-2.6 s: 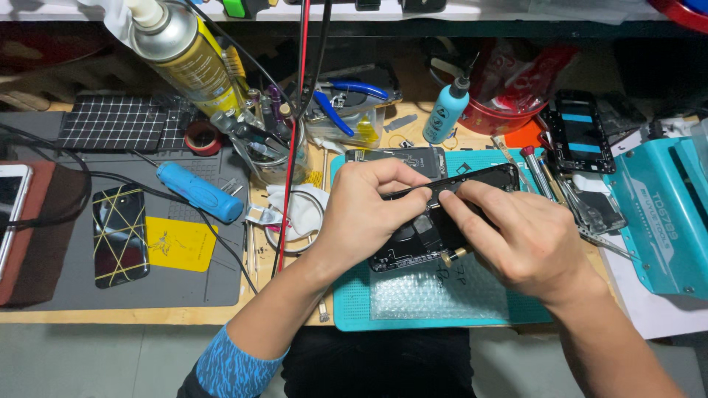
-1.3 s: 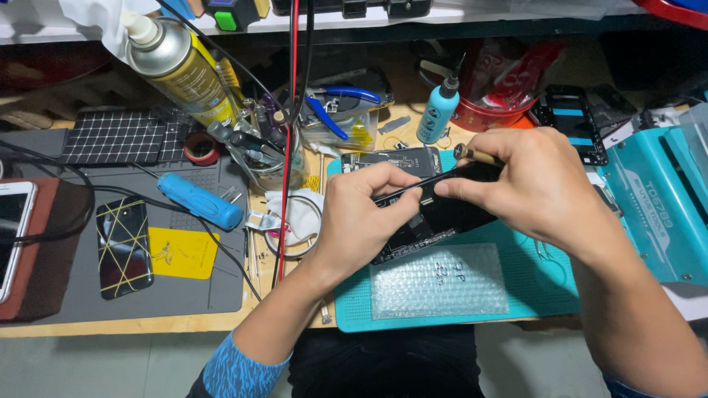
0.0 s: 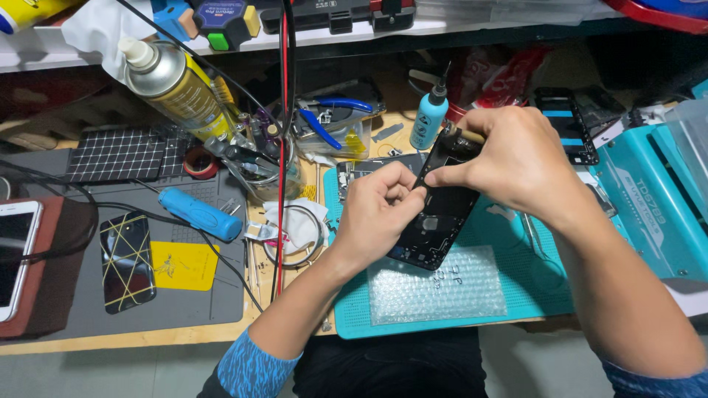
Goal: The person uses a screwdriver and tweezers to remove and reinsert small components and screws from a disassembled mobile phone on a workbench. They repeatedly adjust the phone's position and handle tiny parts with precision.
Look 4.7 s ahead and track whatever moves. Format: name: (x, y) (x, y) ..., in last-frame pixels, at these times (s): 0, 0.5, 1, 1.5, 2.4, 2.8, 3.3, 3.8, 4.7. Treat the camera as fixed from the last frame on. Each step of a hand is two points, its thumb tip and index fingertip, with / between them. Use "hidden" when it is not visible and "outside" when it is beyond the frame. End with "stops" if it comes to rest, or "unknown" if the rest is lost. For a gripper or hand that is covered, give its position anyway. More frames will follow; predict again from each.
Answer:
gold precision screwdriver: (467, 134) (457, 130) (472, 131) (481, 127) (465, 131) (466, 132) (462, 131) (462, 128) (469, 127)
right hand: (434, 183)/(464, 148) (439, 185)/(468, 171) (442, 170)/(480, 166) (453, 160)/(477, 164) (435, 179)/(469, 162) (439, 178)/(464, 166) (434, 184)/(454, 163) (438, 181)/(456, 161) (443, 174)/(460, 157)

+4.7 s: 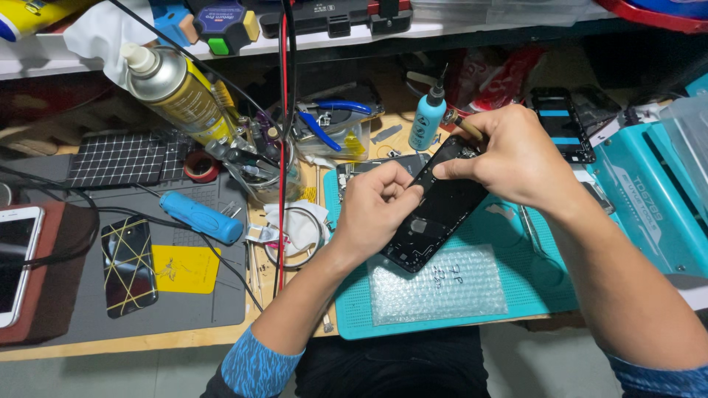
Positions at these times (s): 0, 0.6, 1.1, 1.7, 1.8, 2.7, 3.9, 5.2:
black phone housing: (437, 206) (432, 209) (428, 212) (432, 212) (432, 210) (444, 192) (442, 195) (441, 200)
gold precision screwdriver: (467, 127) (463, 134) (457, 141) (473, 129) (511, 104) (478, 109) (489, 117) (502, 131)
left hand: (421, 189)/(411, 199) (425, 181)/(423, 183) (424, 184)/(418, 189) (424, 176)/(419, 183) (418, 173)/(417, 180) (423, 165)/(420, 175) (421, 171)/(417, 182) (417, 173)/(415, 181)
right hand: (442, 175)/(459, 157) (438, 179)/(466, 166) (439, 171)/(454, 170) (448, 153)/(448, 131) (469, 123)/(467, 110) (438, 155)/(456, 118) (462, 143)/(456, 135) (454, 147)/(457, 132)

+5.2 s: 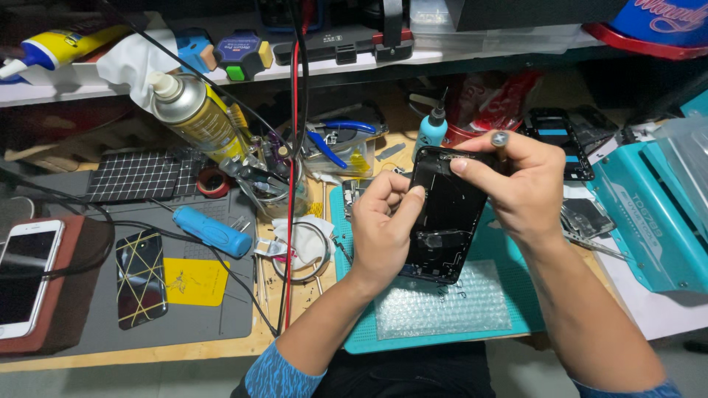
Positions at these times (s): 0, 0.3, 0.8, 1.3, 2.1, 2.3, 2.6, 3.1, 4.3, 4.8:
black phone housing: (444, 216) (442, 218) (445, 221) (437, 236) (436, 241) (436, 242) (436, 242) (437, 246) (435, 247) (439, 215)
gold precision screwdriver: (501, 149) (465, 143) (471, 151) (559, 144) (500, 203) (500, 203) (496, 206) (498, 210) (494, 212) (515, 182)
left hand: (420, 189)/(419, 197) (424, 193)/(420, 201) (428, 196)/(424, 208) (421, 196)/(417, 203) (426, 199)/(419, 209) (426, 202)/(419, 212) (426, 204)/(420, 213) (428, 209)/(423, 217) (424, 208)/(420, 216) (419, 175)/(431, 178)
right hand: (455, 165)/(458, 150) (439, 186)/(453, 151) (443, 177)/(448, 169) (597, 106)/(532, 126) (473, 192)/(480, 183) (474, 192)/(478, 183) (471, 193)/(476, 187) (473, 197)/(479, 191) (466, 198)/(473, 193) (477, 178)/(482, 164)

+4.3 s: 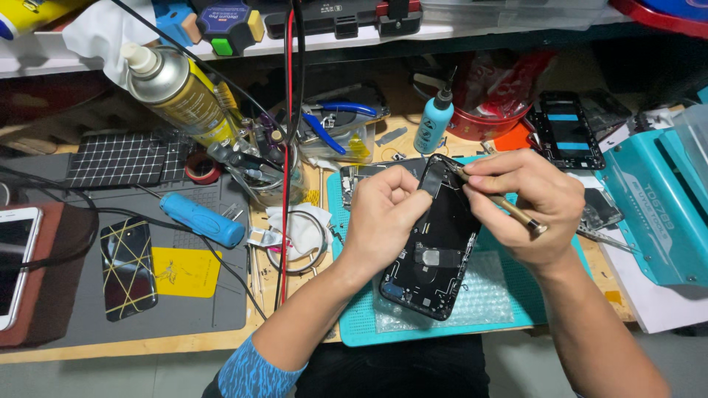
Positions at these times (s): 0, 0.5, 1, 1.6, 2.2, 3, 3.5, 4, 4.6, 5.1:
black phone housing: (436, 237) (441, 203) (437, 175) (438, 206) (431, 237) (421, 236) (425, 241) (426, 244) (425, 244) (418, 248)
gold precision screwdriver: (500, 201) (523, 170) (469, 196) (473, 189) (544, 169) (488, 183) (488, 188) (489, 193) stops
left hand: (426, 195)/(421, 204) (421, 162)/(434, 165) (408, 147)/(429, 138) (423, 177)/(427, 127) (419, 191)/(427, 175) (414, 186)/(417, 171) (415, 191)/(419, 176) (413, 196)/(413, 182) (409, 194)/(409, 175) (413, 191)/(404, 173)
right hand: (471, 186)/(479, 182) (484, 166)/(489, 151) (440, 189)/(437, 156) (451, 161)/(450, 147) (533, 143)/(510, 155) (456, 179)/(465, 168) (457, 183)/(465, 175) (460, 186)/(469, 180) stops

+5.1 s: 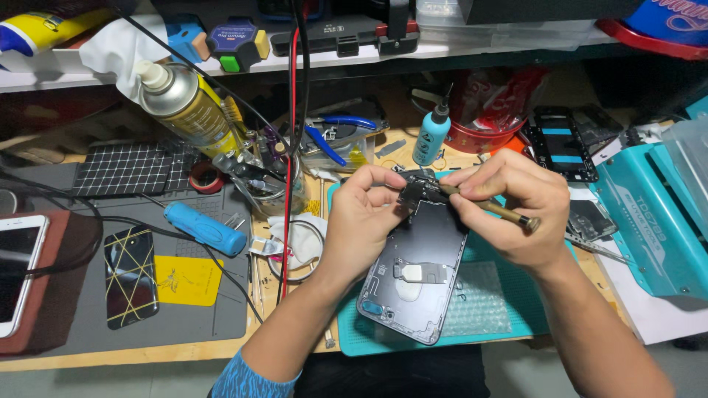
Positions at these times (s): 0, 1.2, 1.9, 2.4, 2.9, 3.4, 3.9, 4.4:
black phone housing: (416, 258) (419, 257) (423, 262) (421, 267) (421, 272) (420, 272) (422, 253) (423, 251)
gold precision screwdriver: (487, 206) (482, 204) (481, 206) (478, 219) (488, 219) (491, 220) (503, 198) (539, 162)
left hand: (411, 202)/(403, 184) (414, 202)/(404, 170) (410, 210)/(418, 197) (408, 212)/(416, 203) (409, 215)/(420, 206) (409, 217)/(418, 208) (405, 208)/(414, 198) (406, 213)/(420, 203)
right hand: (457, 197)/(467, 196) (453, 197)/(463, 195) (454, 201)/(465, 196) (447, 209)/(460, 207) (454, 208)/(471, 208) (460, 209)/(476, 211) (470, 195)/(480, 191) (518, 155)/(505, 167)

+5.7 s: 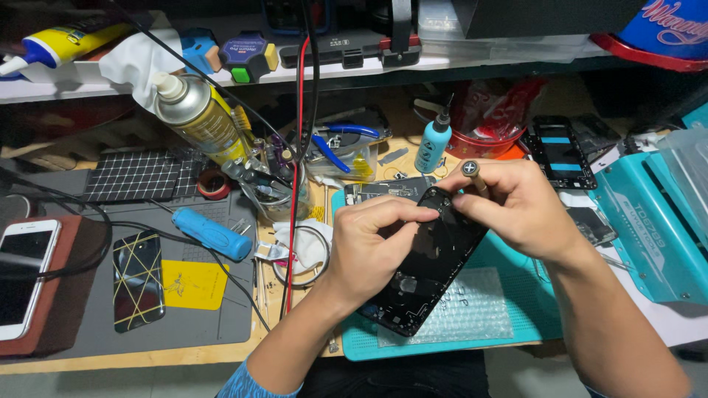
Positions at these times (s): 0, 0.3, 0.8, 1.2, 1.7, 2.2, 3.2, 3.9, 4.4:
black phone housing: (425, 263) (427, 261) (434, 234) (436, 233) (436, 231) stops
gold precision screwdriver: (477, 181) (474, 182) (473, 169) (473, 169) (483, 161) (483, 160) (464, 160) (468, 157) (462, 158)
left hand: (416, 223)/(432, 212) (420, 223)/(436, 212) (412, 207)/(413, 181) (417, 219)/(426, 217) (417, 219)/(425, 221) (416, 221)/(425, 218) (418, 215)/(421, 216) (419, 212)/(418, 216) (417, 208)/(412, 217)
right hand: (458, 201)/(443, 191) (448, 201)/(438, 191) (460, 180)/(464, 182) (460, 180)/(469, 183) (465, 174)/(472, 178) (464, 173)/(465, 171) (429, 206)/(458, 172) (441, 197)/(459, 179) (441, 194)/(457, 185)

